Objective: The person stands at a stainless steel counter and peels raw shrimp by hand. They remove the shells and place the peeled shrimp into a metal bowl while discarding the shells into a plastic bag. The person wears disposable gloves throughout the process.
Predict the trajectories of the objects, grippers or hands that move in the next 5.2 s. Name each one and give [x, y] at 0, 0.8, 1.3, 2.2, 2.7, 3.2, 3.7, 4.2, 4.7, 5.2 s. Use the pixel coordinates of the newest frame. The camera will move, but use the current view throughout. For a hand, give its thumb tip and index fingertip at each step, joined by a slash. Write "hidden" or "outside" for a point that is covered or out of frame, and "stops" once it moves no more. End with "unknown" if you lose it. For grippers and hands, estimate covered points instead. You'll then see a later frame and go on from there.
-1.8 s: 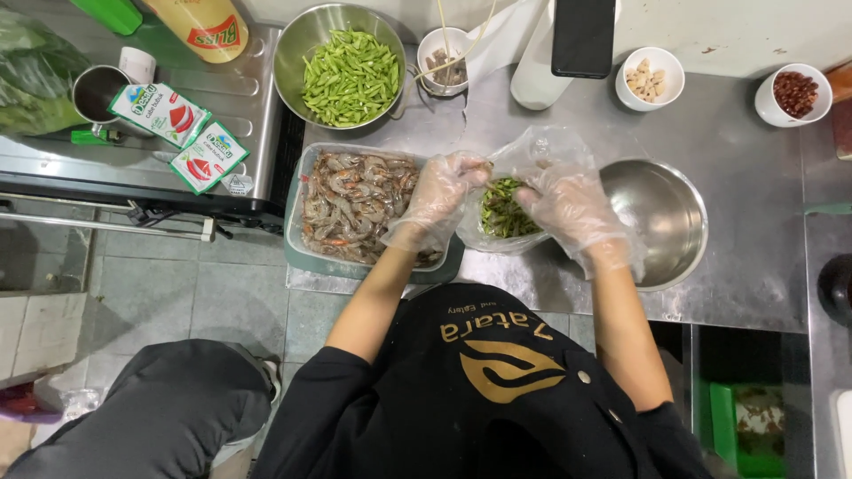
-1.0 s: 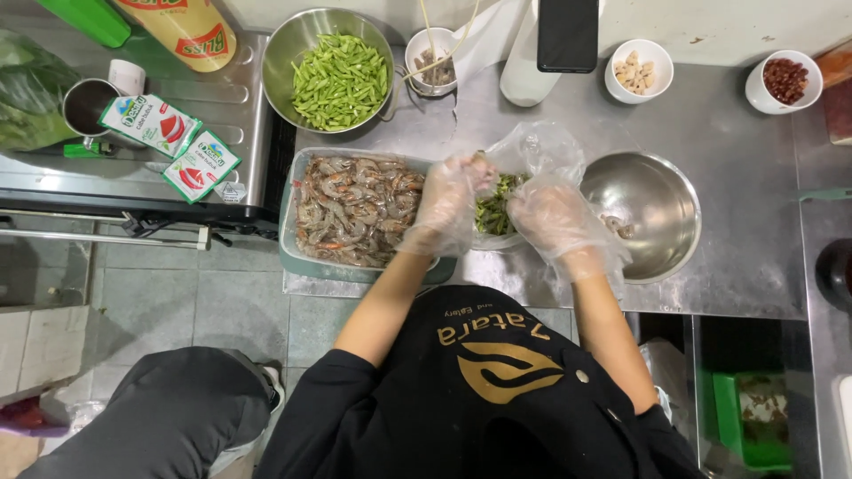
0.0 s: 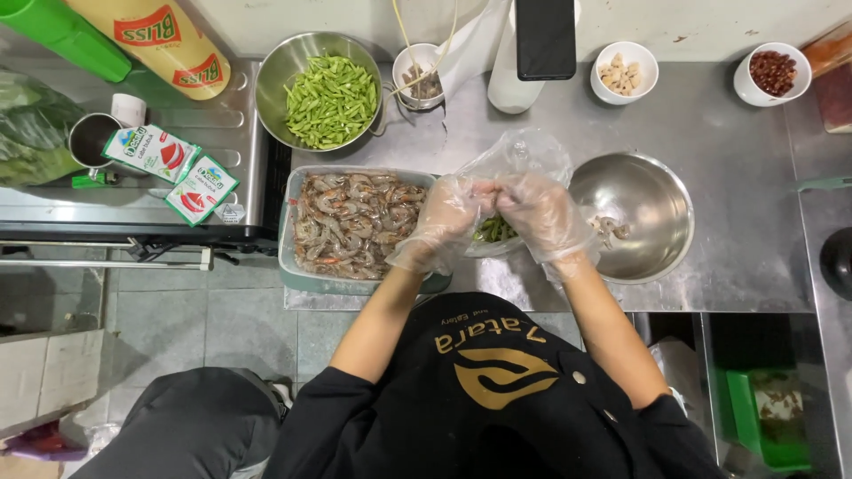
raw shrimp: [490, 190] [492, 184] [494, 182] [573, 178] [617, 225] stops
raw shrimp: hidden hidden hidden hidden hidden [422, 166] [456, 189] [460, 182] [482, 183] [453, 161]
left hand: [501, 203]/[513, 183] [489, 201]/[496, 177] [483, 202]/[497, 177] [467, 183]/[458, 184] [379, 225]/[368, 240] [438, 190]/[430, 174] [462, 192]/[460, 181] [469, 193]/[470, 181] [500, 190]/[491, 180] [469, 167]/[468, 163]
right hand: [488, 202]/[487, 198] [500, 185]/[498, 177] [497, 181]/[498, 180] [548, 179]/[551, 167] [654, 218]/[646, 225] [440, 172]/[423, 177] [465, 207]/[474, 208] [487, 205]/[496, 191] [487, 212]/[498, 209] [496, 215]/[510, 217]

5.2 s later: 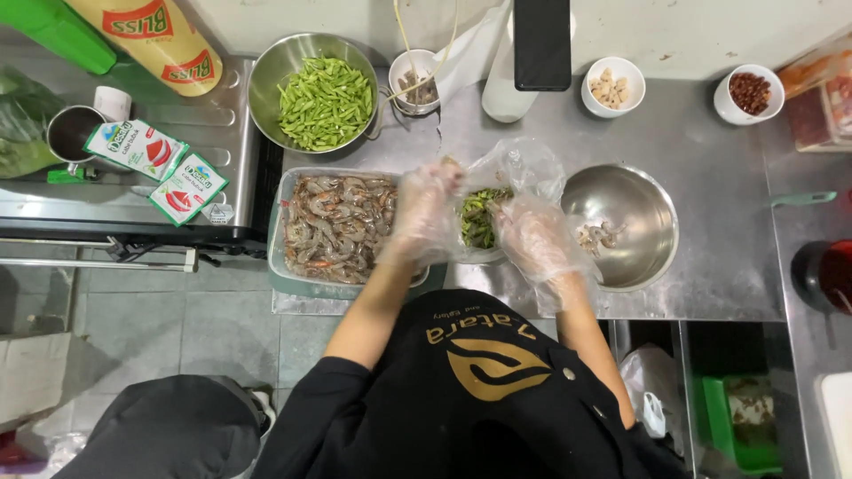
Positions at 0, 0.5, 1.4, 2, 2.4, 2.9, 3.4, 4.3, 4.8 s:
raw shrimp: [451, 169] [473, 195] [490, 197] [477, 199] [491, 194] [475, 193] [468, 201] [600, 233] [598, 235]
left hand: [467, 175]/[465, 171] [488, 205]/[490, 198] [482, 221]/[489, 195] [484, 206]/[490, 192] [480, 213]/[501, 191] [481, 209]/[489, 191] [477, 224]/[481, 208] [416, 242]/[400, 227] [384, 215]/[378, 219]
right hand: [489, 223]/[502, 226] [479, 217]/[478, 207] [510, 200]/[504, 196] [479, 203]/[489, 191] [486, 200]/[492, 197] [513, 210]/[518, 209] [485, 220]/[485, 214] [626, 213]/[618, 208] [586, 184]/[592, 174]

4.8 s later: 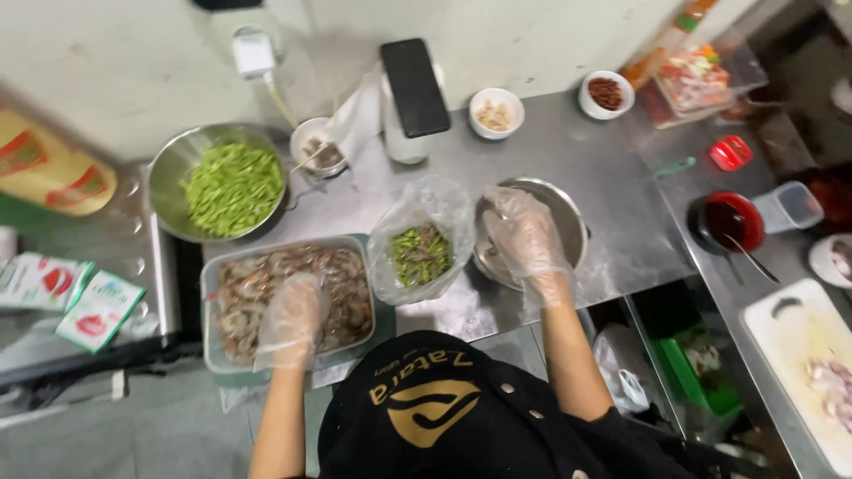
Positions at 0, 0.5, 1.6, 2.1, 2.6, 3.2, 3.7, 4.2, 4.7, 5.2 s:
clear plastic bag of scraps: [422, 242] [422, 242] [422, 242] [422, 242] [422, 242] [422, 242] [415, 240] [398, 256] [394, 258] [380, 253]
raw shrimp: hidden [290, 277] [314, 278] [321, 270] [343, 268] [338, 263] [304, 263] [300, 269] [305, 270] [205, 299]
left hand: [311, 285]/[307, 290] [306, 283]/[291, 261] [311, 281]/[295, 261] [335, 283]/[332, 278] [343, 276]/[344, 279] [356, 269]/[356, 262] [317, 264]/[320, 258] [312, 269]/[313, 262] [319, 272]/[320, 264] [226, 292]/[228, 283]
right hand: [483, 212]/[486, 201] [361, 268]/[349, 245] [320, 291]/[317, 297] [330, 282]/[322, 271] [350, 273]/[359, 278] [406, 245]/[412, 233] [362, 291]/[383, 290] [438, 239]/[436, 237] [423, 236]/[423, 230] [306, 277]/[301, 268]

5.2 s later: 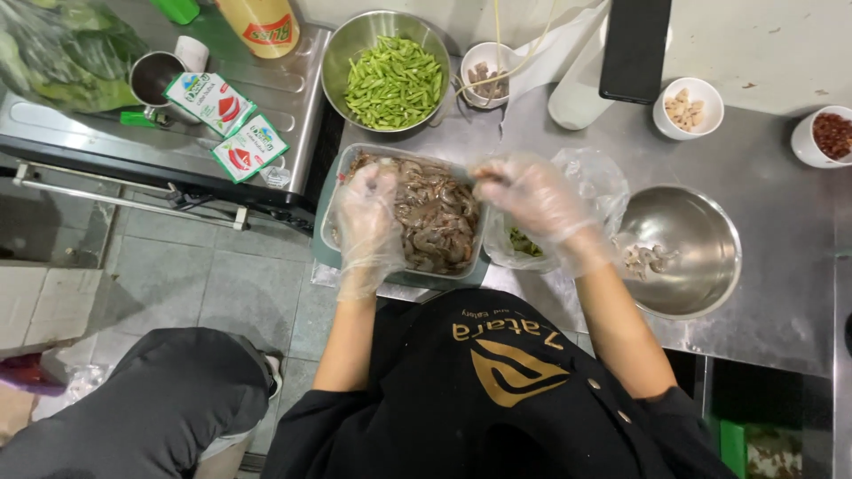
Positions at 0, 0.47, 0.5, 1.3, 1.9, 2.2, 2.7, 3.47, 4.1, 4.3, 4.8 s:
raw shrimp: [377, 172] [476, 180] [480, 181] [533, 186] [530, 205] [553, 200] [571, 206] hidden hidden hidden hidden
left hand: [399, 173]/[398, 166] [486, 181]/[484, 175] [490, 181]/[491, 175] [545, 201]/[548, 180] [558, 218]/[565, 201] [544, 219]/[550, 200] [586, 212]/[575, 205] [472, 173]/[511, 174] [454, 242]/[450, 246] [460, 236]/[458, 236] [488, 189]/[498, 192]
right hand: [480, 191]/[475, 180] [477, 198]/[485, 196] [482, 202]/[489, 203] [549, 232]/[559, 235] [526, 215]/[536, 213] [567, 194]/[565, 204] [568, 217]/[556, 199] [588, 168]/[592, 161] [555, 251]/[561, 255] [535, 257]/[548, 252] [476, 212]/[482, 207]

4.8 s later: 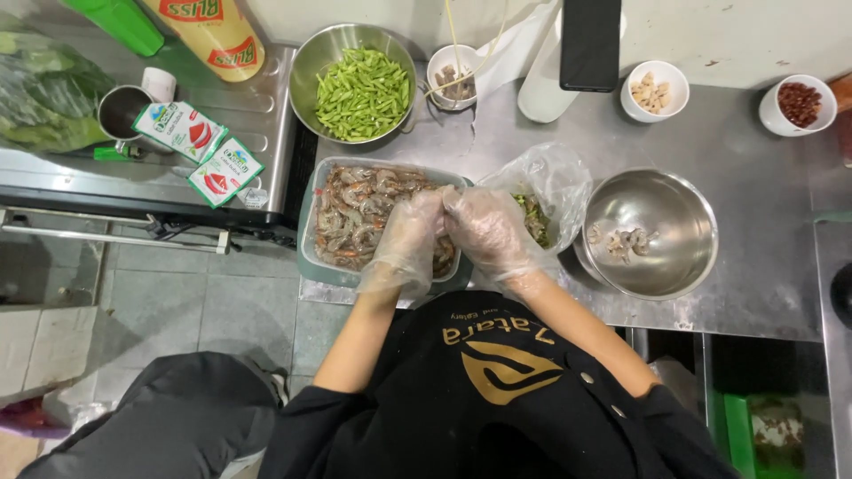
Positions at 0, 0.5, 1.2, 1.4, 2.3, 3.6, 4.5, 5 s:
raw shrimp: [446, 197] [484, 195] [502, 186] [504, 185] [501, 192] [553, 176] [632, 239] [632, 239]
left hand: [453, 191]/[464, 192] [472, 217]/[478, 198] [536, 191]/[531, 186] [537, 184]/[537, 184] [513, 219]/[519, 211] [510, 204]/[521, 193] [453, 201]/[476, 193] [543, 187]/[560, 182]
right hand: [449, 213]/[454, 208] [535, 180]/[501, 185] [484, 204]/[501, 193] [488, 206]/[506, 199] [508, 197]/[520, 186] [544, 188]/[539, 178] [673, 248]/[661, 230] [651, 234]/[666, 195]

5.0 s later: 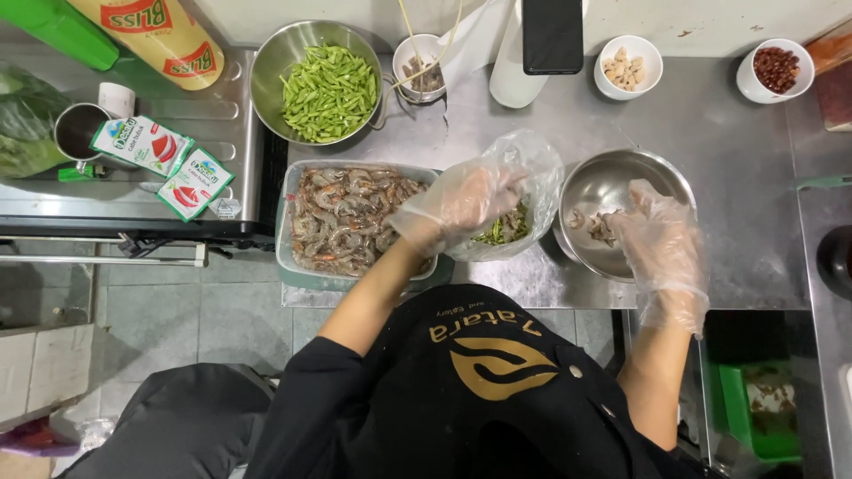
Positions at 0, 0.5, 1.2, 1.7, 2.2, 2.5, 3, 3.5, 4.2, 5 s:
raw shrimp: hidden hidden [380, 206] [409, 202] [433, 183] [459, 182] [449, 177] [471, 176] [446, 160] [481, 201]
left hand: [506, 181]/[525, 174] [363, 206]/[362, 223] [405, 217]/[395, 197] [407, 207]/[409, 173] [429, 192]/[426, 154] [460, 191]/[461, 157] [460, 190]/[462, 164] [472, 199]/[475, 167] [459, 167]/[453, 158] [490, 211]/[502, 205]
right hand: [617, 223]/[633, 181] [582, 210]/[585, 175] [439, 235]/[423, 198] [422, 212]/[409, 206] [439, 196]/[424, 186] [468, 195]/[451, 182] [553, 167]/[541, 142] [472, 207]/[472, 188] [482, 226]/[502, 236] [486, 208]/[487, 207]

